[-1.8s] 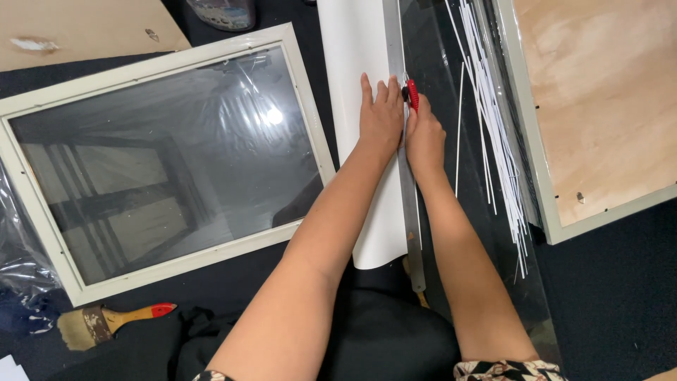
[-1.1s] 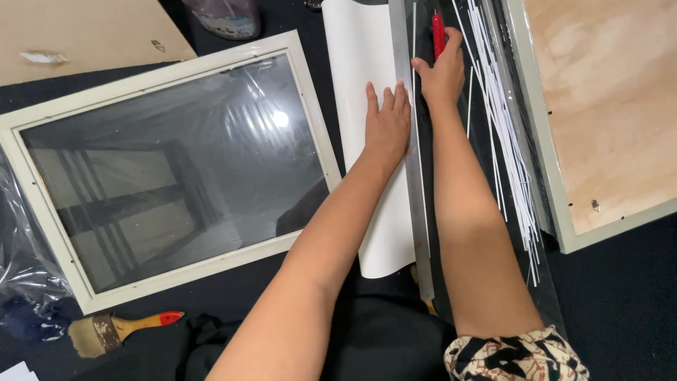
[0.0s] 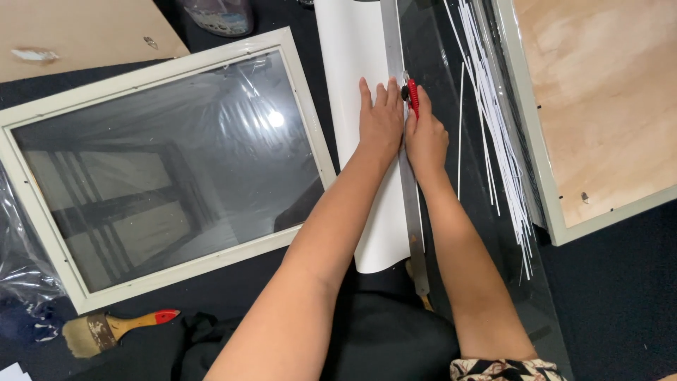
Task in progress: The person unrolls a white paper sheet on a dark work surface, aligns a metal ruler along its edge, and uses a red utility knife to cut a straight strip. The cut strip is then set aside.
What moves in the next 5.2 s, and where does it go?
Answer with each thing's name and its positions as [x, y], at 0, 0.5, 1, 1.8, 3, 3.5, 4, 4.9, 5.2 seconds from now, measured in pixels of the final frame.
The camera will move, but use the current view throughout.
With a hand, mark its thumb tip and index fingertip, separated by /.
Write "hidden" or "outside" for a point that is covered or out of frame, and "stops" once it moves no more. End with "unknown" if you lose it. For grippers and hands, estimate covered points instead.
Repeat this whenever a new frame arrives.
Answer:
red utility knife: [413, 97] [413, 120] [415, 139] [417, 154] [421, 188] [422, 128] [416, 122] [421, 190] [432, 191]
long metal ruler: [403, 135] [404, 139] [405, 138] [403, 118] stops
white paper sheet: [353, 116] [354, 115] [355, 116] [364, 106] stops
left hand: [396, 116]/[400, 91] [392, 122]/[400, 90] [390, 132]/[401, 93] [401, 138]/[405, 130] [396, 166]/[407, 131] [400, 151]/[406, 130] [402, 149]/[408, 129] [397, 170]/[407, 132] [399, 175]/[406, 131]
right hand: [412, 113]/[418, 89] [413, 138]/[419, 114] [415, 158]/[421, 134] [416, 172]/[422, 150] [420, 208]/[425, 185] [416, 140]/[424, 116] [412, 136]/[419, 114] [421, 208]/[426, 185] [430, 206]/[436, 184]

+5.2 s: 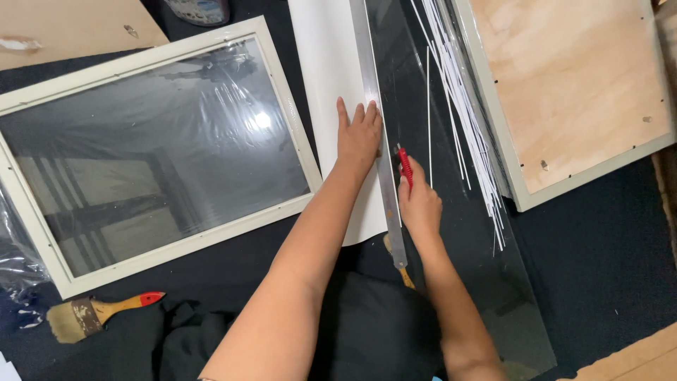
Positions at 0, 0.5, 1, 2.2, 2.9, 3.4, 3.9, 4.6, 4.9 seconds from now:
red utility knife: [405, 166] [406, 93] [393, 123] [394, 148] [394, 162] [397, 179] [401, 201] stops
long metal ruler: [373, 97] [372, 97] [372, 98] [374, 104] [375, 110] [375, 108] [375, 108] [377, 119] [377, 122]
white paper sheet: [338, 90] [337, 90] [337, 91] [339, 99] [341, 105] [340, 103] [339, 102] [343, 110] [343, 113]
thin white paper strip: [380, 93] [385, 105] [383, 112] stops
left hand: [375, 154]/[379, 112] [371, 142]/[380, 111] [371, 131]/[379, 111] [377, 140]/[379, 133] [376, 158]/[381, 136] [375, 161]/[384, 138] [378, 183]/[382, 136] [385, 181]/[387, 165] [385, 187]/[388, 167]
right hand: [403, 180]/[408, 160] [388, 118]/[413, 84] [391, 134]/[395, 113] [392, 160]/[395, 141] [393, 177]/[396, 158] [398, 196]/[401, 176] [400, 216]/[404, 196] stops

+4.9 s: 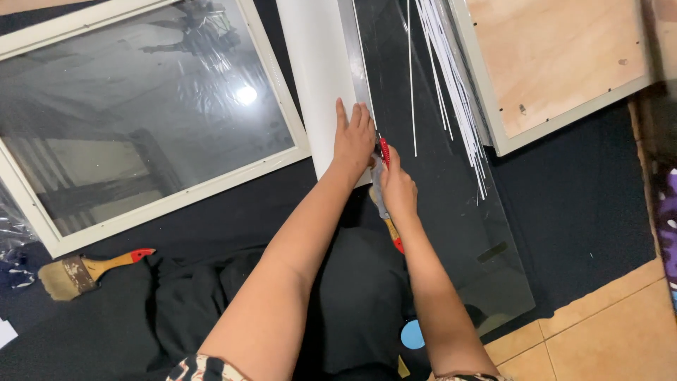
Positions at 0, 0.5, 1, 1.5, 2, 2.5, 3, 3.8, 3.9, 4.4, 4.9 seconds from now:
red utility knife: [385, 152] [390, 179] [393, 194] [394, 198] [398, 207] [388, 127] [382, 121] [384, 140] [386, 149] [393, 190] [402, 217]
left hand: [368, 138]/[371, 118] [366, 142]/[372, 117] [369, 151]/[371, 117] [372, 162]/[372, 117] [371, 162]/[372, 117] [369, 135]/[369, 117] [371, 133]/[371, 116] [367, 137]/[370, 118] [367, 137]/[370, 117] [370, 160]/[371, 117] [366, 159]/[371, 117]
right hand: [385, 169]/[386, 150] [391, 194]/[392, 175] [393, 208]/[395, 188] [395, 214]/[399, 194] [398, 222]/[401, 200] [383, 137]/[388, 115] [380, 131]/[383, 111] [382, 154]/[385, 134] [386, 164]/[389, 145] [393, 204]/[396, 184] [401, 229]/[404, 209]

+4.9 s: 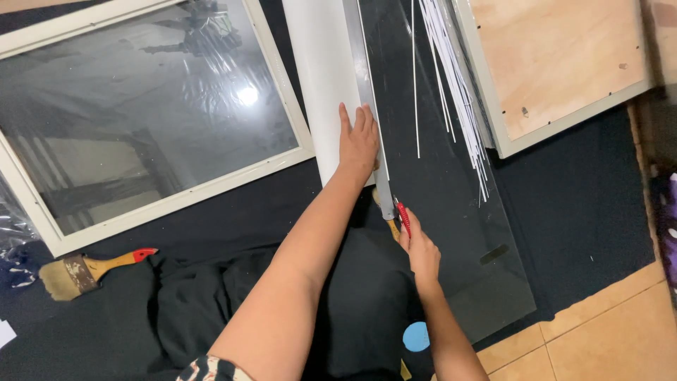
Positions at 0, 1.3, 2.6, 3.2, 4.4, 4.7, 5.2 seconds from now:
red utility knife: [404, 218] [386, 136] [385, 129] [391, 161] [388, 139] [388, 138] [389, 155]
left hand: [369, 160]/[374, 119] [373, 136]/[374, 117] stops
right hand: [404, 230]/[407, 210] [384, 150]/[387, 131] [383, 139]/[387, 120] [391, 175]/[393, 155] [384, 149]/[389, 128] [386, 148]/[389, 129] [387, 168]/[390, 148]

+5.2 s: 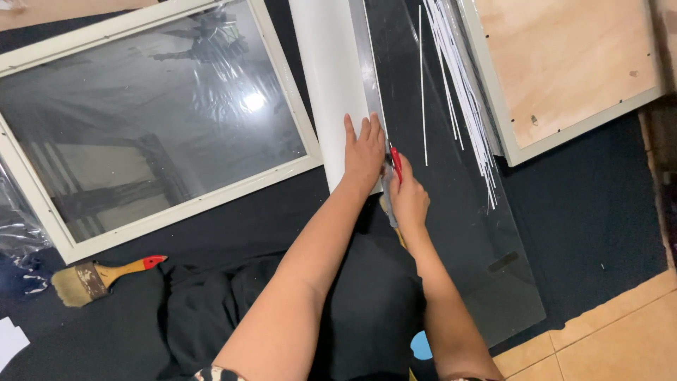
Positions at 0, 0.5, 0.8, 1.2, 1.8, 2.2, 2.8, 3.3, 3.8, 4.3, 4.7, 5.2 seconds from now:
red utility knife: [397, 163] [415, 211] [399, 139] [392, 126] [401, 186] [421, 171] [443, 132] [437, 151] stops
long metal ruler: [370, 78] [370, 80] [371, 73] [366, 73] [368, 81] [381, 86] [376, 73] [376, 71] [406, 80] [418, 70] stops
white paper sheet: [335, 70] [334, 69] [333, 66] [334, 69] [336, 71] [335, 70] [333, 64] [332, 65] [340, 64] [343, 65] [353, 58] [516, 63]
thin white paper strip: [376, 70] [376, 70] [376, 70] [376, 70] [376, 70] [376, 70] [435, 72] [436, 75] [436, 75] [436, 75] [436, 75] hidden
thin white paper strip: [422, 85] [422, 85] [422, 85] [422, 85] [422, 85] [422, 85] [441, 79] [444, 80] [444, 80] [444, 80] [444, 80] hidden
left hand: [377, 148]/[381, 125] [378, 169]/[381, 128] [379, 147]/[380, 127] [381, 141]/[381, 125] [376, 153]/[382, 127] [380, 159]/[382, 127] [380, 168]/[382, 126] [381, 168]/[381, 128] [373, 157]/[390, 109] [381, 146]/[381, 113] [388, 155]/[392, 122] [327, 219]/[327, 194]
right hand: [394, 175]/[398, 156] [413, 220]/[416, 202] [391, 146]/[397, 127] [387, 134]/[391, 116] [401, 199]/[404, 180] [410, 181]/[426, 158] [434, 143]/[450, 122] [386, 191]/[399, 171] [407, 194]/[420, 174] [382, 152]/[398, 145] [416, 139]/[418, 127] [672, 80]/outside

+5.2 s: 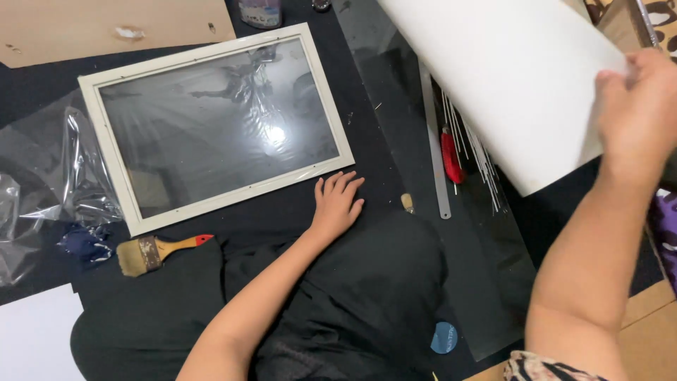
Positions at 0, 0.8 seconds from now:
white paper sheet: [508, 69] [303, 118]
left hand: [360, 200]/[361, 180] [237, 201]/[233, 197]
right hand: [609, 72]/[626, 59] [445, 60]/[444, 49]

